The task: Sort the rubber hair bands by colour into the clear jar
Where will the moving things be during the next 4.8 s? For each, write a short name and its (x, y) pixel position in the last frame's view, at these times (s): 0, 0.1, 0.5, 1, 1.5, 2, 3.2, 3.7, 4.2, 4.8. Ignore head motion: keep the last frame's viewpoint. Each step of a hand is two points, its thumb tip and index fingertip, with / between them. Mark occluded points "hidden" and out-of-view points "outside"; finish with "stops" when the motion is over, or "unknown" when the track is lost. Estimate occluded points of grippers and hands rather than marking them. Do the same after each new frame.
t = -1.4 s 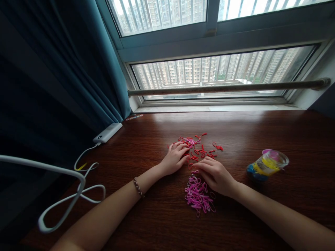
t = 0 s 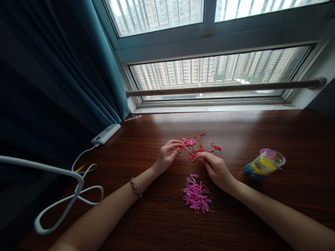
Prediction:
left hand: (181, 149)/(186, 147) (185, 155)/(188, 156) (183, 154)/(185, 155) (179, 148)/(182, 144) (179, 148)/(182, 144) (177, 147)/(181, 146) (173, 141)/(174, 142) (194, 176)/(193, 179) (176, 146)/(178, 147) (177, 148)/(178, 148)
right hand: (205, 161)/(196, 159) (205, 161)/(197, 159) (206, 160)/(197, 158) (198, 151)/(189, 148) (196, 149)/(188, 143) (198, 142)/(197, 143) (188, 168)/(186, 170) (193, 149)/(191, 150) (196, 146)/(193, 147) (190, 151)/(190, 157)

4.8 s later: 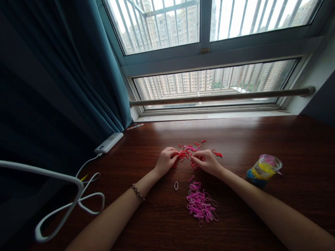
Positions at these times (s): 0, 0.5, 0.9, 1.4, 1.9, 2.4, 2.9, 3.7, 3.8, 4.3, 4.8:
left hand: (179, 155)/(180, 155) (178, 154)/(177, 151) (185, 160)/(184, 156) (189, 165)/(189, 163) (189, 166)/(188, 168) (179, 154)/(182, 147) (184, 159)/(188, 149) (183, 158)/(188, 151) (183, 158)/(187, 151) (180, 155)/(183, 148) (194, 178)/(195, 177)
right hand: (192, 158)/(192, 164) (203, 149)/(198, 144) (202, 152)/(196, 152) (203, 151)/(198, 151) (201, 151)/(195, 151) (205, 151)/(199, 148) (205, 151)/(199, 146) (197, 160)/(190, 164) (198, 155)/(191, 153) (196, 154)/(191, 150) (198, 156)/(191, 153)

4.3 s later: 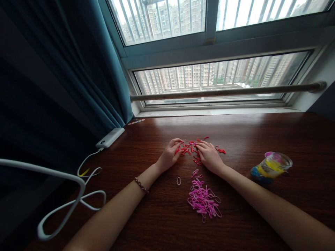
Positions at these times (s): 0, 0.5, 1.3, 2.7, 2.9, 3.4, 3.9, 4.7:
left hand: (183, 151)/(186, 143) (197, 174)/(198, 173) (189, 154)/(192, 147) (182, 148)/(184, 146) (180, 148)/(181, 147) (181, 149)/(181, 149) (181, 149)/(182, 149) (182, 152)/(182, 152)
right hand: (199, 150)/(194, 146) (200, 152)/(193, 149) (195, 156)/(194, 165) (194, 154)/(189, 152) (197, 151)/(192, 150) (201, 146)/(198, 146) (198, 146)/(198, 144) (189, 163)/(190, 165)

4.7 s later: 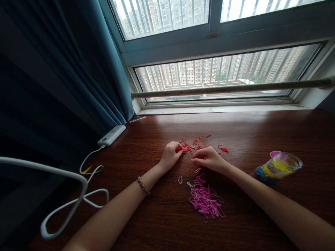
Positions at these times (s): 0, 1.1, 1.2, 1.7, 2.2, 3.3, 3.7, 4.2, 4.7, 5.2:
clear plastic jar: (278, 169) (278, 169) (278, 169) (278, 169) (278, 169) (278, 169) (278, 169) (253, 168) (246, 183) (245, 172)
pile of pink hair bands: (206, 199) (206, 199) (206, 199) (206, 199) (206, 199) (203, 203) (215, 208) (208, 202) (209, 200) (211, 199)
pile of red hair bands: (194, 146) (194, 146) (194, 146) (194, 146) (200, 151) (201, 147) stops
left hand: (183, 150)/(183, 151) (190, 154)/(188, 144) (188, 152)/(187, 143) (174, 140)/(173, 137) (194, 160)/(188, 141) (208, 226)/(203, 180) (214, 221)/(218, 199) (202, 191)/(203, 168) (201, 206)/(205, 189) (208, 179)/(208, 177)
right hand: (191, 161)/(192, 164) (196, 149)/(194, 149) (197, 148)/(195, 148) (189, 172)/(189, 175) (210, 158)/(218, 143) (209, 209)/(198, 188) (280, 188)/(311, 168) (247, 178)/(248, 163) (241, 194)/(241, 173) (241, 187)/(239, 172)

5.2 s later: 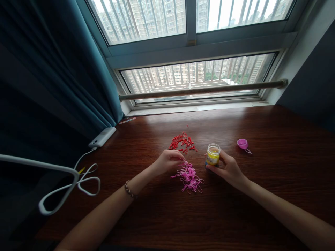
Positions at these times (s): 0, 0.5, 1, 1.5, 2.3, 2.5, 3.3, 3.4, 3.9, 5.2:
clear plastic jar: (213, 155) (206, 151) (205, 157) (205, 156) (200, 147) (192, 140) (184, 148) (184, 148) (189, 153) (181, 134)
left hand: (186, 163)/(187, 163) (190, 143)/(191, 142) (196, 151)/(194, 150) (197, 149)/(196, 146) (201, 158)/(201, 137) (196, 147)/(196, 134) (184, 155)/(187, 146) (183, 155)/(188, 146) (191, 161)/(195, 151) (186, 141)/(184, 132)
right hand: (209, 166)/(209, 156) (206, 159)/(201, 145) (207, 165)/(198, 150) (206, 166)/(199, 150) (198, 159)/(196, 147) (191, 154)/(191, 142) (191, 162)/(191, 163) (193, 154)/(194, 154) (197, 151)/(197, 151) (184, 180)/(186, 174)

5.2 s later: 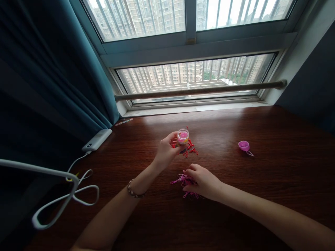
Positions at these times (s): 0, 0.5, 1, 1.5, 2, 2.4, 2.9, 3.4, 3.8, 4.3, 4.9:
clear plastic jar: (183, 138) (186, 145) (192, 152) (192, 151) (194, 157) (190, 146) (181, 138) (186, 146) (193, 152) (195, 155) (195, 155)
left hand: (188, 146)/(185, 135) (187, 151)/(188, 139) (192, 158)/(195, 146) (196, 160)/(196, 146) (199, 163)/(199, 152) (194, 153)/(193, 141) (185, 144)/(183, 133) (186, 151)/(188, 140) (193, 160)/(195, 147) (197, 163)/(196, 150) (200, 163)/(199, 150)
right hand: (186, 186)/(187, 179) (191, 181)/(188, 183) (203, 151)/(202, 151) (205, 149)/(202, 149) (196, 166)/(194, 141) (206, 150)/(204, 138) (199, 199)/(197, 181) (198, 179)/(197, 181) (204, 150)/(203, 149) (204, 151)/(201, 156) (207, 149)/(203, 152)

